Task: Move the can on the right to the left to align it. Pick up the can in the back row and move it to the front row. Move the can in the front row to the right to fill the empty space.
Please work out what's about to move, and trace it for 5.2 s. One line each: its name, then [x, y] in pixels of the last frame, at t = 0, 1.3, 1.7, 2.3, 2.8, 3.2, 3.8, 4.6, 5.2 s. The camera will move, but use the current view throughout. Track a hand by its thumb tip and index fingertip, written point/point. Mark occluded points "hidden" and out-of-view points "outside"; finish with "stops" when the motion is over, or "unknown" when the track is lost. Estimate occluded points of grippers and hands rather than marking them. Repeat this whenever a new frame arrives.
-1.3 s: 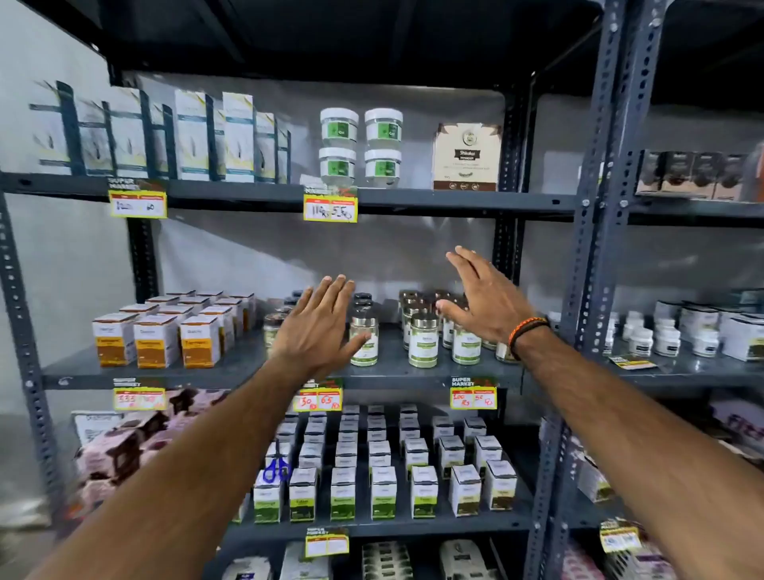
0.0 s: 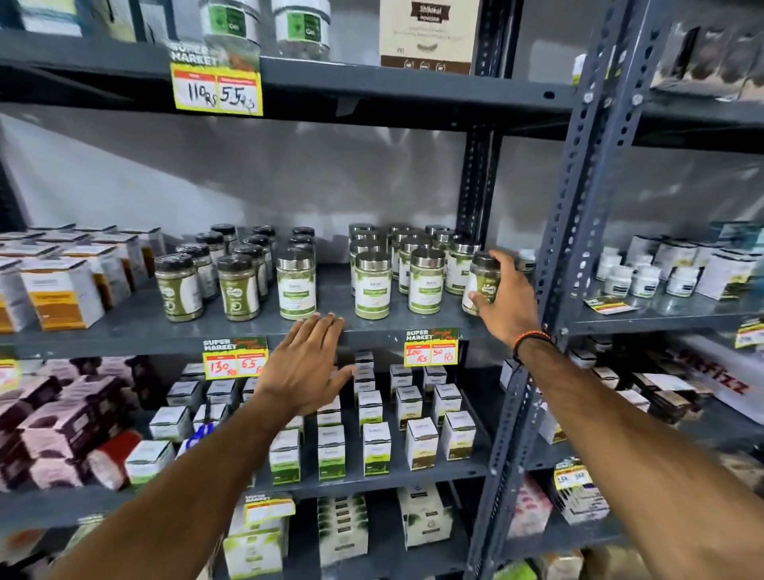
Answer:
small green jar with black lid: [481, 283] [330, 294] stops
white-and-green can with silver lid: [296, 283] [296, 283] [296, 283] [293, 285] [310, 249] [475, 286] [490, 288] [479, 282] [475, 280]
left hand: [353, 364]/[336, 320] [175, 363]/[149, 333] [174, 362]/[150, 329] [174, 363]/[148, 328] [199, 356]/[167, 307] [370, 364]/[345, 314] [414, 361]/[387, 321] [410, 363]/[383, 321] [411, 360]/[381, 321]
right hand: [472, 299]/[493, 255] [315, 311]/[338, 260] [298, 275]/[334, 238] [274, 279]/[292, 252] [290, 235]/[312, 206] [463, 271]/[482, 245] [481, 278]/[497, 255] [467, 310]/[483, 296] [466, 312]/[477, 297]

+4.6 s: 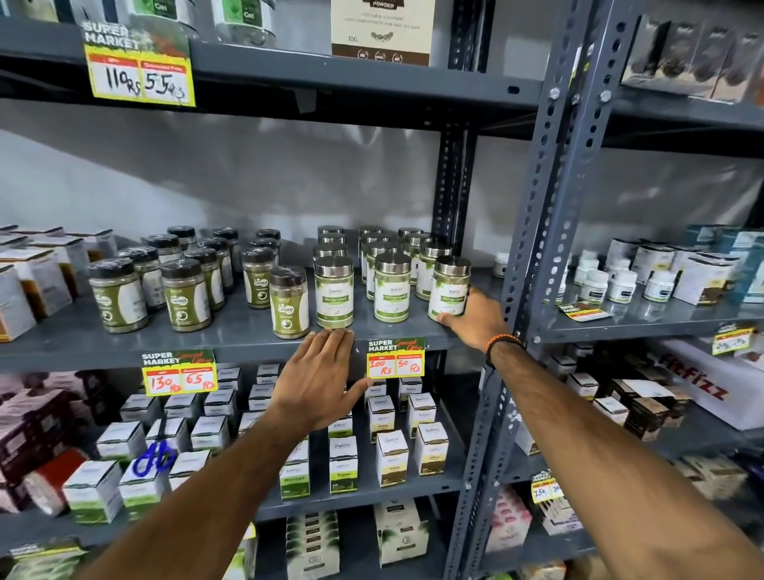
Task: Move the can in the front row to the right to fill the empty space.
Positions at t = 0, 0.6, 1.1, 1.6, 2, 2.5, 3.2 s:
small green jar with black lid: [289, 301] [289, 301] [289, 301] [289, 301] [289, 300] [252, 293] [253, 292]
left hand: [370, 377]/[344, 331] [371, 373]/[342, 331] [372, 374]/[342, 330] [274, 379]/[243, 335] [78, 364]/[44, 332] [97, 368]/[77, 337] [99, 367]/[78, 338]
right hand: [435, 319]/[453, 303] [434, 320]/[447, 303] [435, 322]/[442, 305] [345, 317]/[366, 291] [265, 327]/[298, 309] [223, 319]/[259, 309] [228, 318]/[258, 307]

